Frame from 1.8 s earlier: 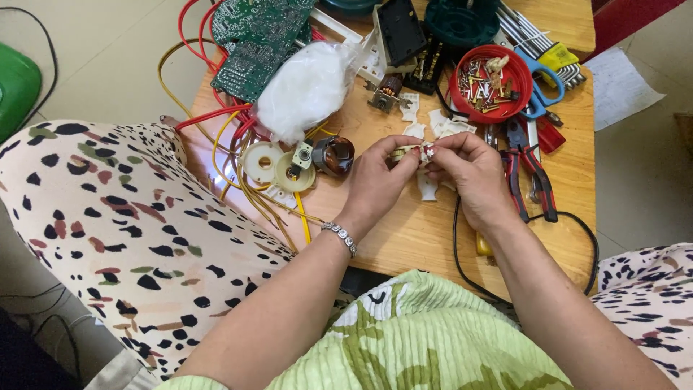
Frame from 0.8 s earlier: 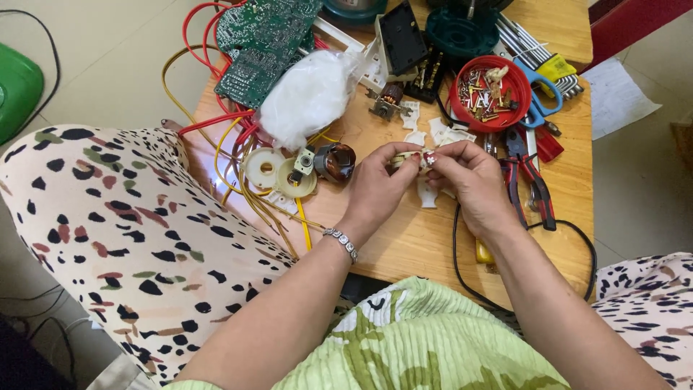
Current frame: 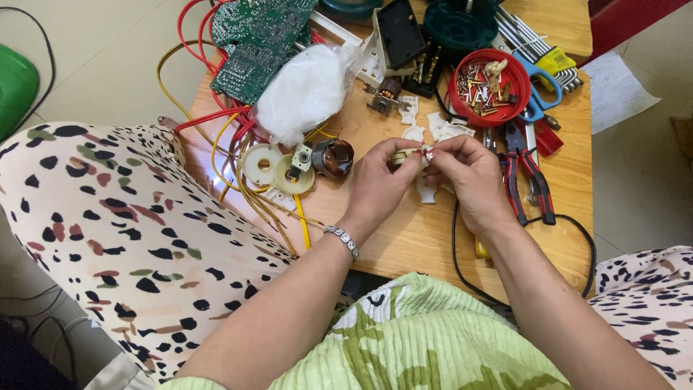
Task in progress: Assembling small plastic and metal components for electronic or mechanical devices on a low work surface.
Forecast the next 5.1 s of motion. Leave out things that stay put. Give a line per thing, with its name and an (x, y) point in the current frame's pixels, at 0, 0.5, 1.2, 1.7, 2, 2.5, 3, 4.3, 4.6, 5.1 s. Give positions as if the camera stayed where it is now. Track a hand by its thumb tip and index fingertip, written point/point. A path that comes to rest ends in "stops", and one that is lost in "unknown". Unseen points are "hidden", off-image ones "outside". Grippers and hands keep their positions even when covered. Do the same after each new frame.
right hand: (429, 155)/(433, 149) (430, 155)/(434, 150) (443, 143)/(441, 129) (432, 156)/(432, 141) (432, 156)/(434, 146) (432, 154)/(434, 148) (433, 151)/(436, 144) (434, 150)/(436, 148) (434, 150)/(436, 148) (431, 155)/(434, 150)

